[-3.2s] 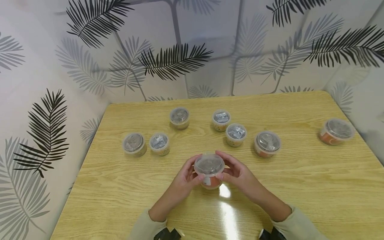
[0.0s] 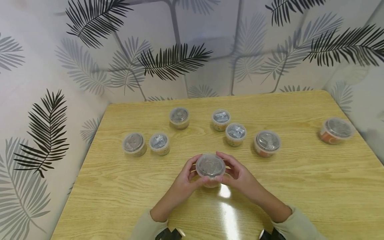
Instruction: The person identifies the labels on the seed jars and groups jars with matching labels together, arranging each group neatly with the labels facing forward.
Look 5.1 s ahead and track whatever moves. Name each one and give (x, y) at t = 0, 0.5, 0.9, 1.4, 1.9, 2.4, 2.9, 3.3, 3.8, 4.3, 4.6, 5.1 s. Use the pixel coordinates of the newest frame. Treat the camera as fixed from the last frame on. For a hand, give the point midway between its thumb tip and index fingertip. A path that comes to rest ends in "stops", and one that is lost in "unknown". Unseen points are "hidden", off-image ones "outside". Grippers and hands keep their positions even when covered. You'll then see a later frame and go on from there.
seed jar with orange label: (211, 170) (215, 169) (224, 168) (260, 157) (300, 148) (309, 147) (310, 142) (314, 139) stops
seed jar with orange label: (267, 143) (267, 143) (267, 143) (267, 143) (267, 143) (267, 143) (269, 143) (270, 143) (270, 148) (269, 156) (267, 155) (254, 160)
left hand: (205, 162) (209, 161) (216, 160) (228, 151) (249, 152) (259, 145) (262, 138) (262, 137) (262, 142) (261, 147) (259, 147) (248, 152)
right hand: (216, 162) (217, 161) (225, 160) (259, 151) (298, 143) (307, 140) (307, 138) (311, 137) (311, 136) (323, 140) (297, 146) (257, 152)

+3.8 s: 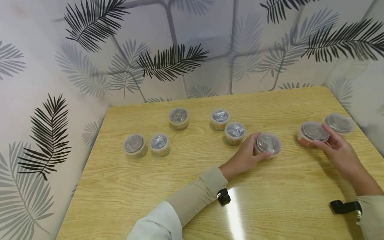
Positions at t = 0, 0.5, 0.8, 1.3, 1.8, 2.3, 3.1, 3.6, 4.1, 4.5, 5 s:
seed jar with orange label: (268, 145) (266, 154) (264, 152) (250, 157) (232, 161) (223, 164) (224, 162) (223, 163) stops
left hand: (261, 140) (260, 145) (257, 145) (246, 150) (229, 154) (219, 156) (215, 154) (216, 155) (217, 156) stops
right hand: (311, 133) (322, 136) (296, 143) (256, 150) (239, 152) (232, 153) (233, 152) (231, 153) (230, 155) stops

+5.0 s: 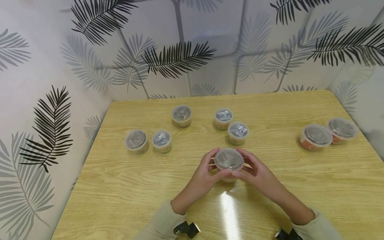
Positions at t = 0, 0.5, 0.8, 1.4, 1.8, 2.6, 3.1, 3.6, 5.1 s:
seed jar with orange label: (229, 164) (231, 164) (233, 164) (239, 162) (255, 155) (287, 145) (291, 142) stops
left hand: (223, 155) (224, 155) (225, 156) (230, 154) (231, 147) (229, 138) (229, 135) (228, 131) (231, 133)
right hand: (234, 157) (234, 157) (235, 158) (241, 157) (256, 150) (288, 142) (293, 141) (300, 142) (242, 134)

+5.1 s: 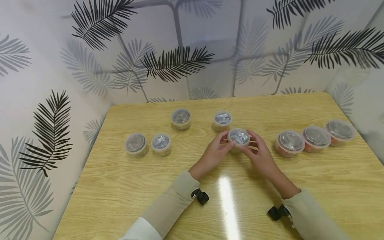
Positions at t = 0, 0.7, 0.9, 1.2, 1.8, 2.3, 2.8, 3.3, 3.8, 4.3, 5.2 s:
small seed jar with foil packet: (238, 140) (237, 143) (237, 144) (238, 146) (236, 148) (229, 152) (222, 149) (217, 145) stops
left hand: (230, 136) (228, 137) (230, 137) (231, 139) (228, 142) (223, 144) (217, 142) (213, 139) (212, 138) (210, 132) (214, 121)
right hand: (241, 136) (243, 140) (242, 140) (243, 140) (241, 143) (233, 145) (225, 142) (219, 140) (218, 139) (225, 132) (227, 119)

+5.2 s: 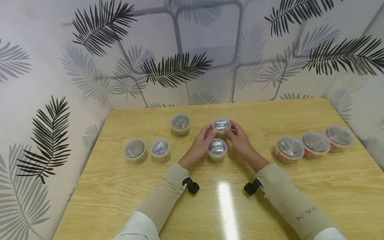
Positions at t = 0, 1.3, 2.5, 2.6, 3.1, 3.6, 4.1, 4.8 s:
small seed jar with foil packet: (221, 127) (215, 125) (212, 146) (212, 146) (213, 147) stops
left hand: (213, 126) (209, 123) (205, 138) (204, 138) (205, 139) (210, 142) (207, 140) (203, 139)
right hand: (226, 124) (221, 123) (217, 139) (218, 139) (221, 139) (216, 144) (221, 142) (223, 143)

